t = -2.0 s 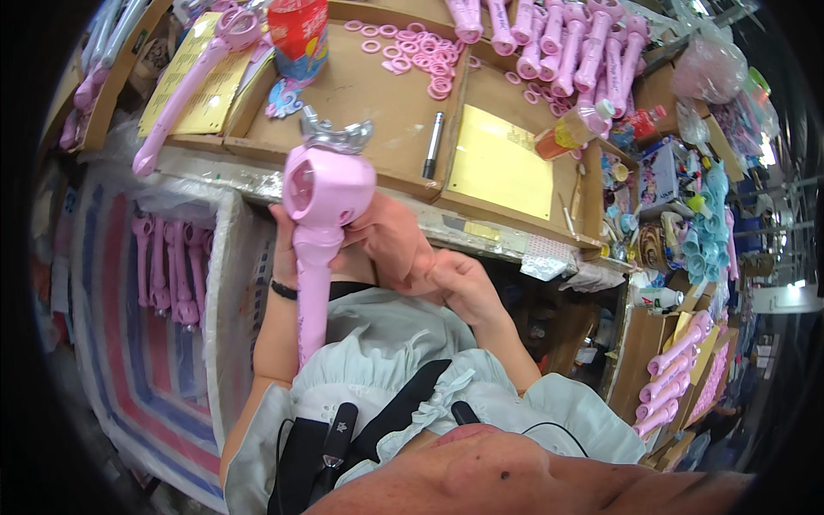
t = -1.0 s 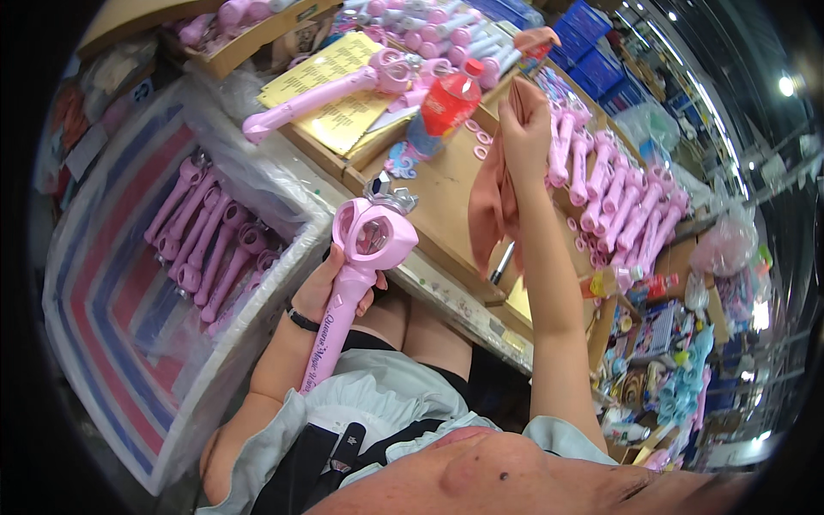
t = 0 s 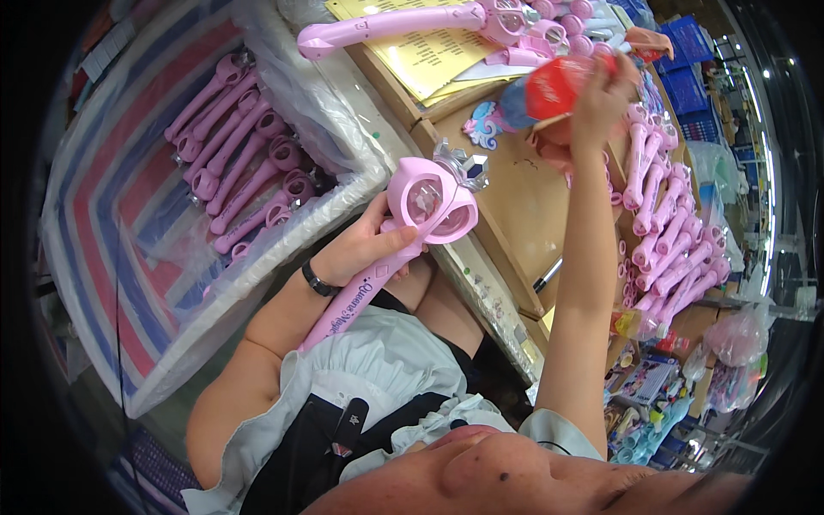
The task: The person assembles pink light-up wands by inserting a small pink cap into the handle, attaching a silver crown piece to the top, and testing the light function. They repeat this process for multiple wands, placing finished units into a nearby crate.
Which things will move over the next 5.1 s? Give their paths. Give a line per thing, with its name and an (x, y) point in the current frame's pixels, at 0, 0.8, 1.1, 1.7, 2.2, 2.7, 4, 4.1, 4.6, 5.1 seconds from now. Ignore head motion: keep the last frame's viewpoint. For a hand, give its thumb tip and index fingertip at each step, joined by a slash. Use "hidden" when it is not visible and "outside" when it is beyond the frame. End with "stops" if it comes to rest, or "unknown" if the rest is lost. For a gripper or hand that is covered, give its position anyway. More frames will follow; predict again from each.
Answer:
pink light-up wand with silver crown: (393, 255) (431, 306) (439, 322) (438, 330) (439, 327) (441, 330) (448, 346) (449, 348) (448, 324) (467, 342)
orange wiping cloth: (560, 139) (532, 275) (534, 304) (536, 311) (541, 313) (555, 311) (552, 328) (550, 330) (550, 328) (560, 304)
left hand: (410, 231)/(412, 193) (462, 279)/(462, 243) (471, 292)/(475, 259) (470, 299)/(474, 269) (471, 297)/(474, 265) (465, 305)/(476, 272) (453, 325)/(472, 330) (458, 333)/(477, 325) (471, 336)/(476, 251) (471, 369)/(487, 294)
right hand: (612, 65)/(622, 57) (476, 303)/(495, 282) (473, 326)/(491, 310) (479, 332)/(497, 315) (476, 328)/(501, 315) (531, 327)/(559, 304) (477, 361)/(519, 331) (482, 362)/(517, 338) (544, 336)/(576, 306) (567, 311)/(571, 273)

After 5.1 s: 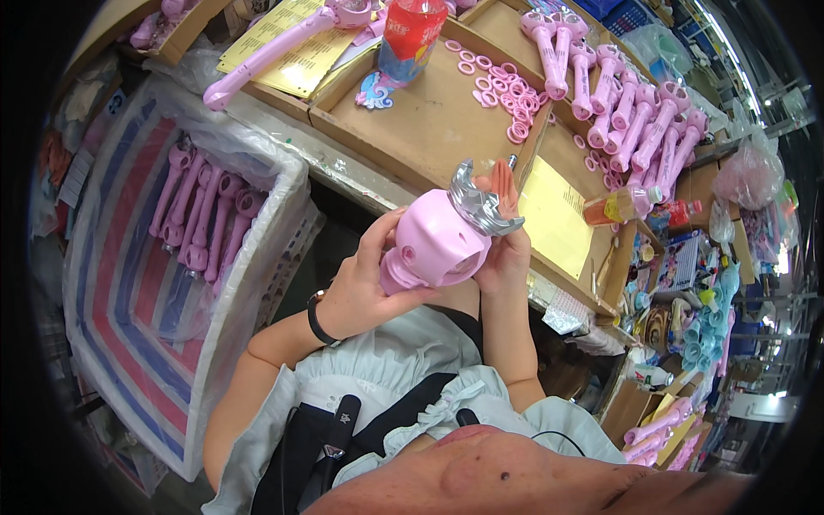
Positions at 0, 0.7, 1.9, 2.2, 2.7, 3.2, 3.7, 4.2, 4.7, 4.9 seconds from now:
pink light-up wand with silver crown: (408, 267) (408, 274) (393, 242) (343, 161) (354, 169) (354, 178) (353, 179) (355, 186) (366, 160) (372, 157)
orange wiping cloth: (500, 200) (510, 203) (472, 251) (452, 262) (442, 264) (439, 280) (446, 277) (430, 310) (426, 282) (422, 312)
left hand: (431, 297)/(402, 211) (421, 303)/(399, 232) (412, 268)/(377, 188) (329, 121)/(304, 94) (304, 128)/(362, 132) (295, 134)/(341, 115) (336, 127)/(318, 111) (339, 134)/(333, 120) (387, 205)/(368, 158) (388, 204)/(378, 159)
right hand: (506, 200)/(498, 167) (512, 211)/(526, 176) (439, 293)/(441, 264) (384, 319)/(413, 264) (400, 321)/(407, 252) (436, 265)/(395, 253) (421, 314)/(425, 251) (404, 340)/(411, 316) (390, 319)/(408, 301) (389, 333)/(408, 321)

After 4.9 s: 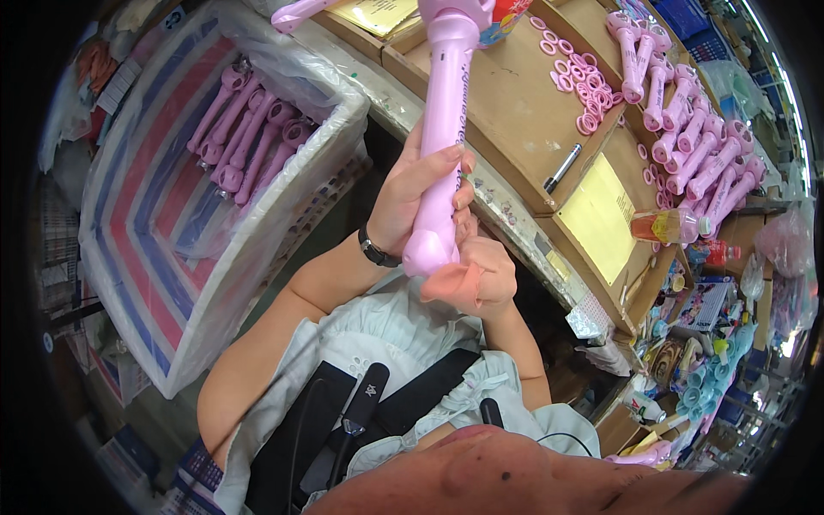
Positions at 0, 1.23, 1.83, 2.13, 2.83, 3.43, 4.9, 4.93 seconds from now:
pink light-up wand with silver crown: (445, 103) (494, 128) (488, 150) (485, 156) (480, 158) (480, 157) (514, 162) (513, 163)
orange wiping cloth: (457, 277) (476, 239) (590, 121) stops
small metal blade: hidden hidden (555, 264) (544, 276) (480, 271) (473, 265) (554, 253) (554, 253)
left hand: (454, 153)/(449, 109) (449, 144)/(477, 129) (455, 169)/(477, 177) (458, 168)/(496, 186) (455, 164)/(498, 181) (458, 166)/(500, 181) (460, 226)/(459, 253) (461, 238)/(450, 258)
right hand: (418, 290)/(442, 282) (467, 256)/(473, 218) (546, 255)/(556, 241) (542, 278)/(553, 270) (468, 270)/(478, 266) (465, 271)/(473, 270) (463, 210)/(475, 199) (463, 210)/(476, 201)

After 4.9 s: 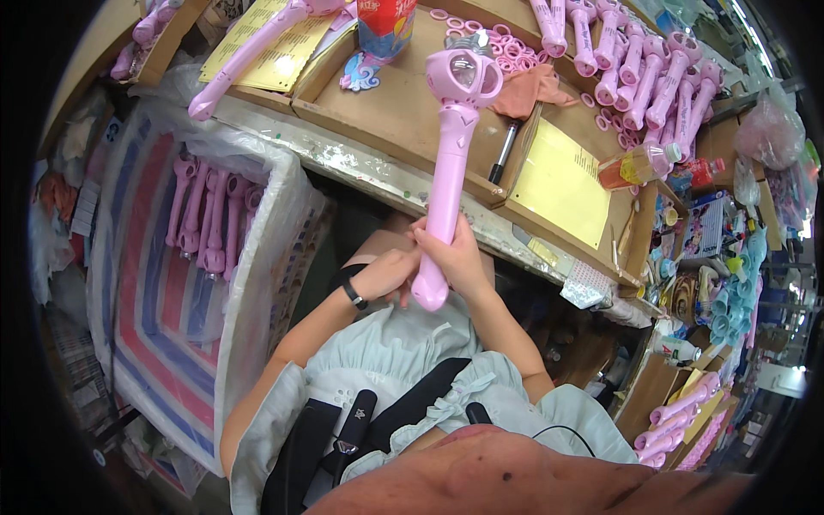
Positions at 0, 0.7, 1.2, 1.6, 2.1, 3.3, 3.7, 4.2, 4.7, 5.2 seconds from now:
pink light-up wand with silver crown: (451, 165) (436, 193) (425, 185) (422, 187) (421, 188) (409, 204) (422, 202) (402, 211) (402, 219) (404, 231)
left hand: (428, 253)/(427, 273) (429, 198)/(442, 185) (435, 214)/(438, 187) (434, 216)/(437, 192) (430, 215)/(436, 197) (346, 199)/(409, 138) (438, 228)/(423, 176) (294, 197)/(388, 131) (294, 208)/(392, 146) (301, 215)/(398, 158)
right hand: (416, 228)/(428, 214) (459, 251)/(423, 243) (403, 278)/(417, 242) (404, 279)/(416, 251) (404, 283)/(416, 251) (413, 301)/(422, 267) (414, 298)/(424, 268) (414, 301)/(427, 259) (417, 297)/(440, 250) (383, 243)/(390, 186)

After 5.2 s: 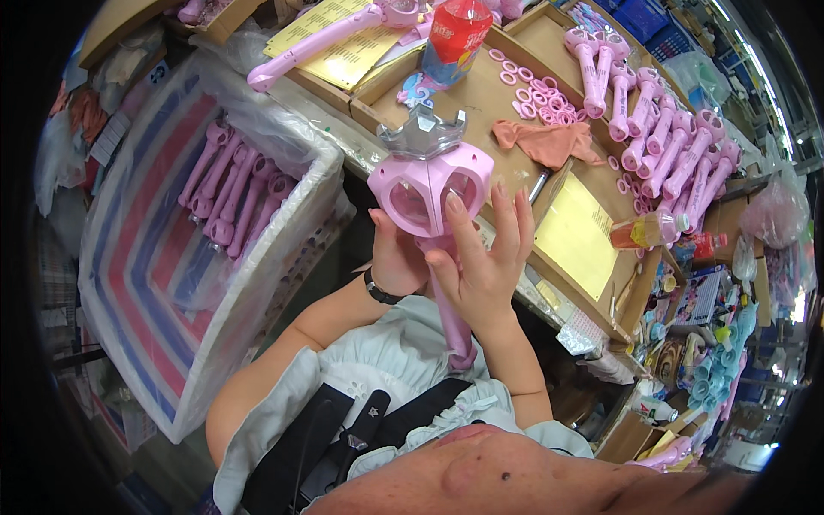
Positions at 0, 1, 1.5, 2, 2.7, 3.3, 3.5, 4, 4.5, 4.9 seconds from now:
pink light-up wand with silver crown: (439, 245) (457, 253) (453, 254) (461, 250) (456, 257) (455, 250) (536, 236) (450, 235) (461, 230) (497, 221)
left hand: (348, 205)/(446, 178) (391, 221)/(465, 198) (416, 239)/(437, 195) (388, 194)/(443, 183) (387, 159)/(428, 154) (388, 159)/(423, 152) (348, 153)/(377, 133) (338, 142)/(349, 100) (351, 150)/(362, 101) (341, 159)/(326, 108)
right hand: (423, 250)/(443, 200) (482, 248)/(495, 209) (447, 245)/(450, 216) (434, 281)/(459, 250) (440, 285)/(462, 264) (438, 284)/(459, 261) (491, 245)/(513, 235) (433, 262)/(457, 241) (444, 266)/(468, 236) (470, 256)/(489, 231)

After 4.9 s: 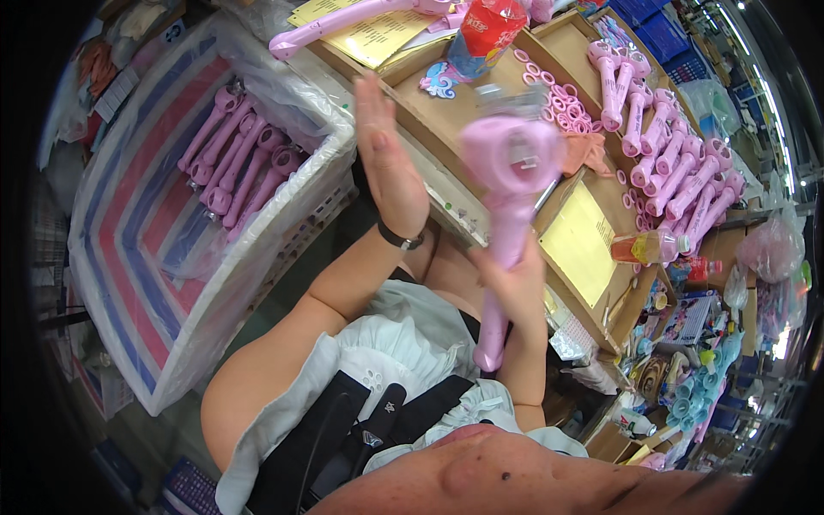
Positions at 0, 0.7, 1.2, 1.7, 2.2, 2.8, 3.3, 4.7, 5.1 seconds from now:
pink light-up wand with silver crown: (510, 219) (569, 217) (476, 240) (495, 249) (495, 246) (502, 255) stops
left hand: (369, 136)/(357, 82) (333, 131)/(321, 68) (384, 130)/(416, 88) (461, 142)/(504, 146) (452, 147)/(487, 143) (451, 148)/(487, 144) (435, 154)/(508, 169) (497, 242)/(523, 230) (483, 237)/(523, 215)
right hand: (480, 251)/(500, 228) (507, 233)/(531, 216) (452, 281)/(470, 250) (512, 294)/(469, 267) (515, 269)/(467, 262) (476, 282)/(478, 256) (474, 283)/(481, 262) (504, 289)/(479, 272) (502, 291)/(475, 274)

